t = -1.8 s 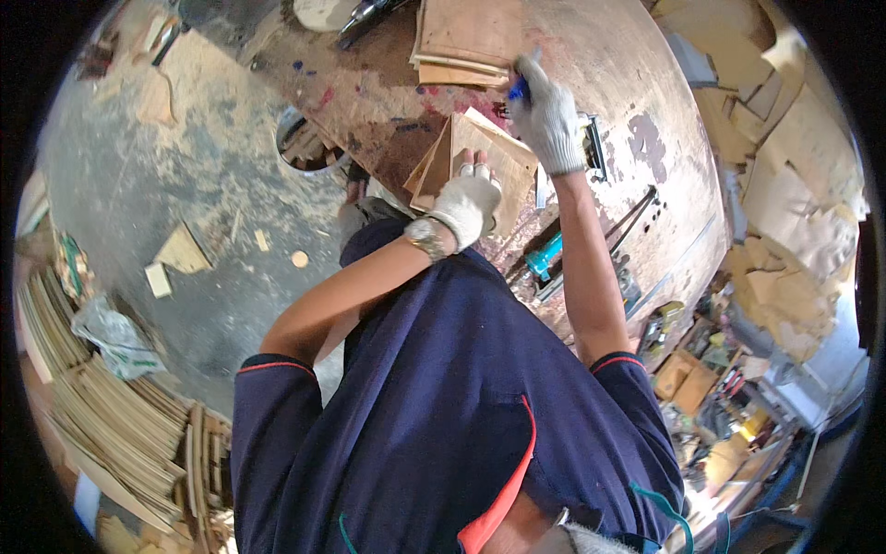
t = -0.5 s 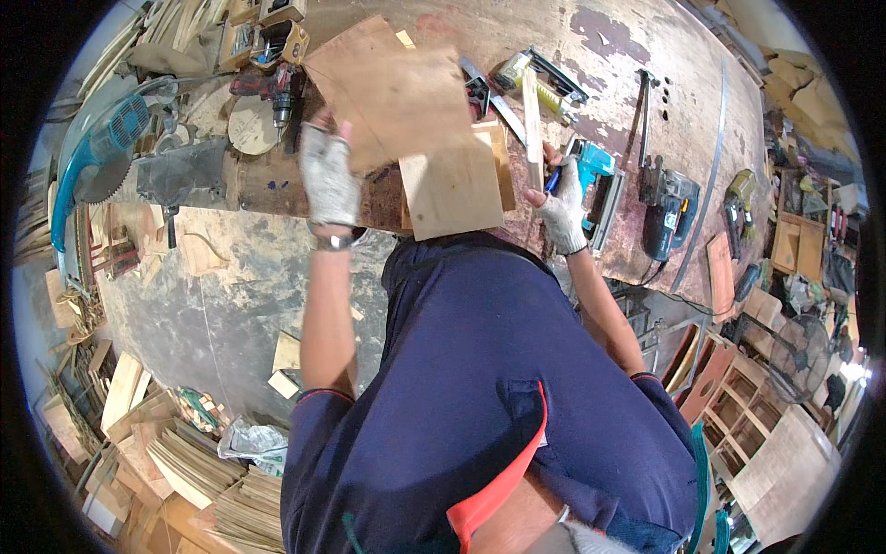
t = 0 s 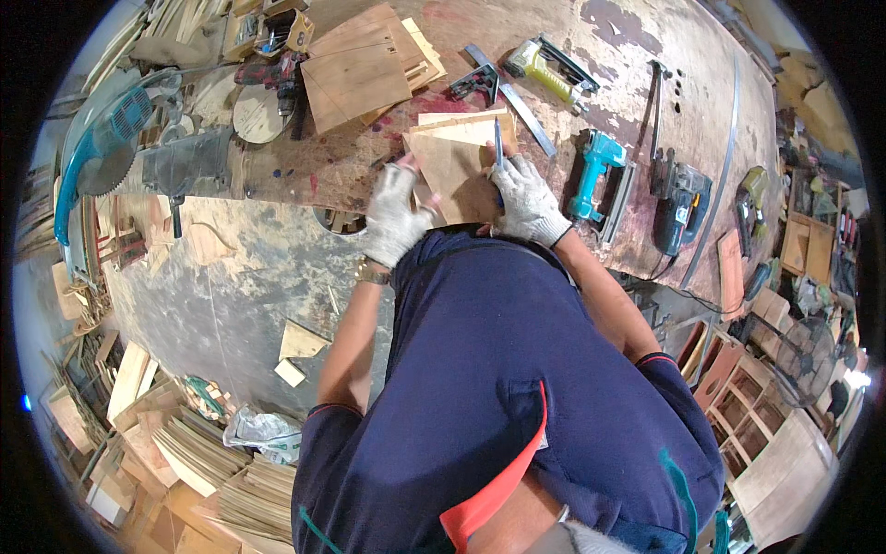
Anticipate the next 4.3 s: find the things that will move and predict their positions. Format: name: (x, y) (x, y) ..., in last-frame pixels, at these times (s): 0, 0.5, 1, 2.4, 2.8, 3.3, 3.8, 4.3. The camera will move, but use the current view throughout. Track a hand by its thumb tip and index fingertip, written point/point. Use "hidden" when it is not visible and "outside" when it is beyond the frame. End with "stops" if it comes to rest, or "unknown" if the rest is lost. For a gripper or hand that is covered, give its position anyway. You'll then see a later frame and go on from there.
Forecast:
blue ballpoint pen: (498, 147) (510, 178) (516, 175) (540, 182) (541, 174) (542, 164) (544, 154) (515, 171)
trapezoid plywood template: (455, 175) (464, 180) (465, 179) (477, 177) (531, 154) (548, 144) (456, 173) (452, 172)
pale square plywood board with knots and traced lines: (457, 132) (457, 132) (457, 132) (457, 132) (464, 180) (440, 158) (454, 126) (454, 126)
left hand: (437, 199)/(418, 154) (450, 228)/(438, 173) (413, 139)/(410, 124) (446, 147)/(432, 113) (453, 190)/(447, 130) (393, 143)/(396, 158) (427, 186)/(382, 156) (458, 220)/(426, 164)
right hand: (485, 224)/(488, 166) (512, 222)/(513, 203) (513, 218)/(512, 201) (511, 214)/(514, 213) (554, 196)/(556, 198) (572, 184)/(572, 182) (506, 195)/(518, 184) (506, 212)/(508, 198)

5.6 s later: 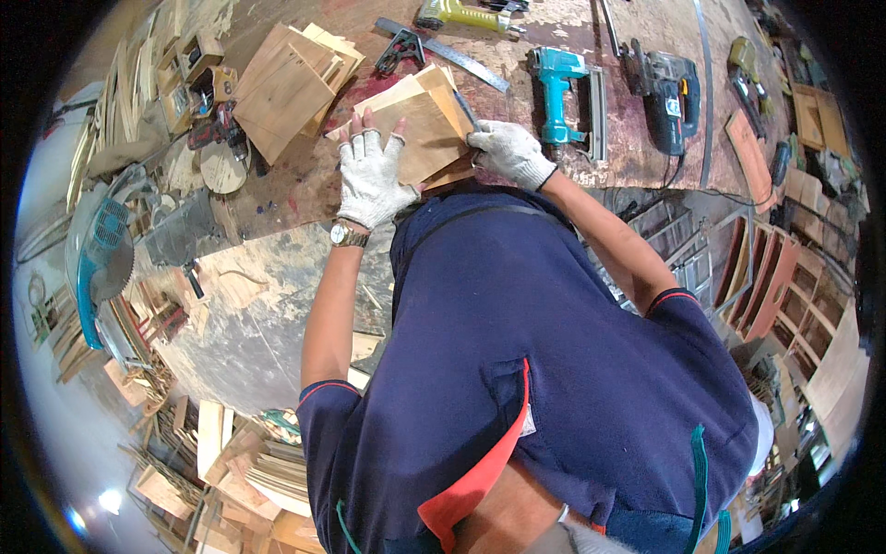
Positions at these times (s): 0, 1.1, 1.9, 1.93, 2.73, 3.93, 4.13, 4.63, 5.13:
blue ballpoint pen: (468, 112) (460, 105) (465, 113) (464, 112) (472, 109) (486, 124) (491, 73) (361, 107) (361, 113)
trapezoid plywood template: (413, 138) (409, 139) (400, 145) (397, 145) (412, 141) (419, 155) (424, 154) (417, 160) (419, 161)
left hand: (420, 185)/(404, 114) (409, 187)/(398, 115) (326, 145)/(313, 142) (325, 146)/(316, 143) (404, 149)/(352, 132) (454, 180)/(392, 148) (454, 185)/(396, 150) (458, 181)/(402, 147) (461, 185)/(406, 148)
right hand: (478, 158)/(473, 147) (450, 154)/(455, 147) (452, 154)/(458, 149) (453, 155)/(459, 151) (463, 155)/(468, 151) (476, 165)/(482, 153) (460, 120)/(470, 103) (354, 105)/(363, 112) (350, 108)/(363, 121)

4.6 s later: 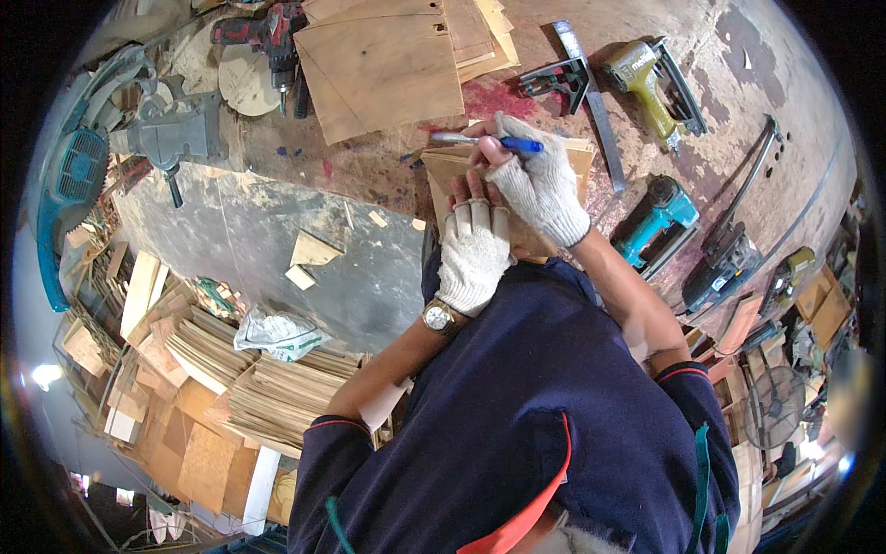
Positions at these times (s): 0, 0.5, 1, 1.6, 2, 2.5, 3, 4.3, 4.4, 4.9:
blue ballpoint pen: (485, 140) (476, 136) (478, 138) (594, 163) (624, 164) (484, 190) (456, 210) (396, 112) (396, 104) (557, 105)
trapezoid plywood template: (496, 202) (495, 201) (496, 201) (510, 204) (511, 202) (497, 159) (507, 143) (521, 136) (520, 136) (515, 169)
left hand: (522, 246)/(489, 183) (521, 248)/(492, 184) (522, 250)/(491, 182) (520, 245)/(485, 178) (503, 211)/(489, 167) (557, 218)/(545, 192) (563, 220)/(560, 204) (565, 203)/(544, 161) (564, 201)/(544, 160) (549, 222)/(536, 177)
right hand: (480, 140)/(480, 140) (469, 129)/(469, 140) (473, 133)/(477, 142) (590, 159)/(586, 165) (619, 161)/(612, 155) (469, 206)/(487, 187) (452, 226)/(469, 203) (398, 129)/(399, 103) (396, 121)/(399, 94) (523, 127)/(516, 106)

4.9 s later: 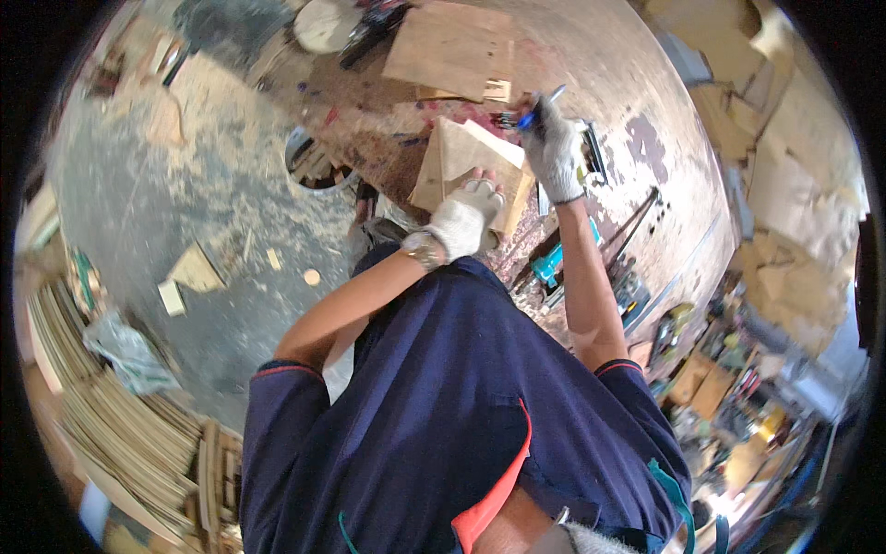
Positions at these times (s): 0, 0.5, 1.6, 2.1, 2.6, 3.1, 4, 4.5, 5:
blue ballpoint pen: (540, 108) (512, 162) (537, 202) (544, 212) (510, 219) (506, 244) hidden hidden hidden
trapezoid plywood template: (480, 166) (469, 173) (631, 194) stops
stack of square plywood boards: (473, 177) (473, 177) (473, 177) (473, 177) (473, 177) (473, 177) (473, 177) (473, 177) (455, 178)
left hand: (489, 222)/(490, 181) (431, 185)/(426, 168) (499, 213)/(496, 207) (495, 189)/(493, 186) (490, 201)/(491, 197) (496, 245)/(517, 231) (501, 264)/(494, 243) (418, 157)/(409, 143) (445, 144)/(422, 145)
right hand: (514, 117)/(516, 103) (480, 221)/(504, 176) (525, 196)/(526, 175) (545, 231)/(544, 212) (522, 236)/(519, 224) (513, 251)/(497, 255) unknown

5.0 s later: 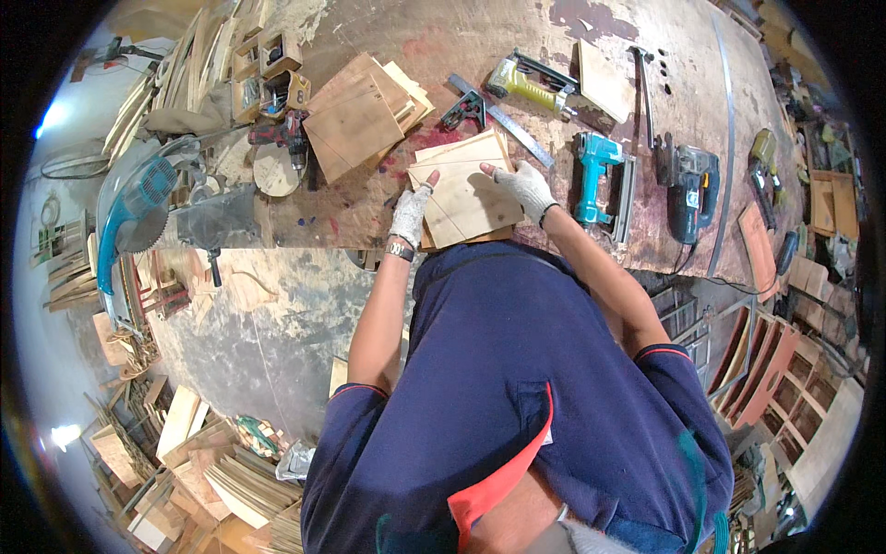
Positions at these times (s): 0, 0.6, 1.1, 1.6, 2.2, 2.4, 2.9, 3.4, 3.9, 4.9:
thin brown plywood sheet with drawn lines: (352, 127) (352, 127) (352, 127) (352, 127) (352, 127) (352, 127) (352, 127) (352, 127) (352, 127) (333, 97)
plain pale plywood board: hidden hidden hidden hidden (443, 198) (453, 189) (510, 190) (573, 163) (582, 144) (515, 158)
left hand: (433, 174)/(426, 183) (423, 197)/(430, 173) (428, 206)/(417, 174) (450, 221)/(433, 179) (425, 200)/(431, 178) (421, 193)/(412, 164) (415, 192)/(433, 175) (430, 187)/(424, 170) (360, 168)/(350, 181) (296, 130)/(303, 124)
right hand: (488, 166)/(507, 177) (514, 208)/(524, 143) (500, 222)/(517, 154) (516, 217)/(522, 150) (482, 201)/(475, 185) (535, 178)/(532, 166) (552, 194)/(557, 180) (614, 167)/(614, 150) (630, 159)/(623, 157) (550, 159)/(544, 160)

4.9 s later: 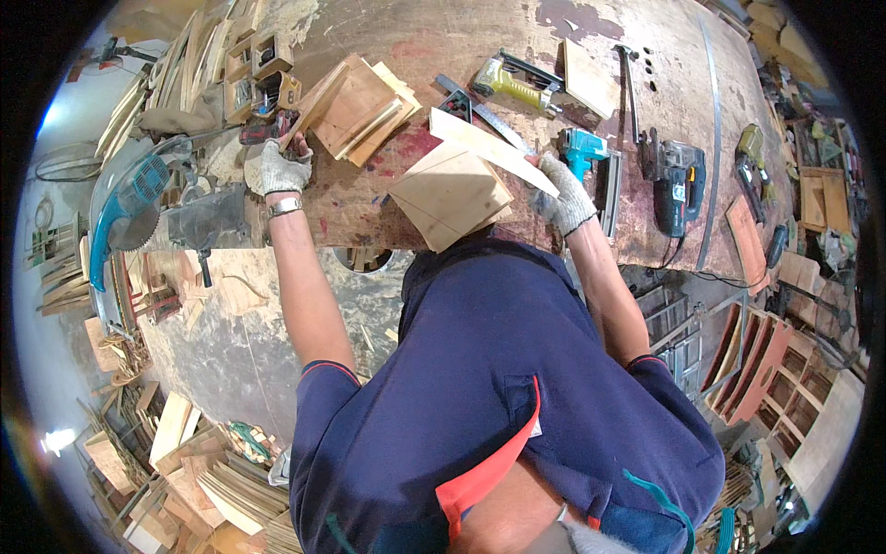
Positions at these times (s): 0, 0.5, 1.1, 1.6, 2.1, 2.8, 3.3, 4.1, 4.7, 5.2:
thin brown plywood sheet with drawn lines: (316, 101) (376, 123) (410, 178) (443, 188) (444, 186) (445, 204) stops
plain pale plywood board: (491, 150) (462, 175) (442, 149) stops
left hand: (280, 136)/(287, 130) (345, 168)/(341, 158) (383, 215)/(383, 206) (434, 243)/(408, 216) (430, 248)/(406, 218) (418, 262)/(410, 232) (416, 261)/(414, 236) (414, 265)/(411, 241) (396, 219)/(388, 213) (414, 237)/(408, 237)
right hand: (531, 155)/(525, 156) (489, 158)/(490, 159) (509, 154)/(510, 153) (494, 205)/(502, 190) (500, 216)/(502, 196) (508, 235)/(505, 226) (507, 239)/(505, 229) (497, 247)/(502, 237) (485, 202)/(484, 197) (556, 173)/(587, 153)

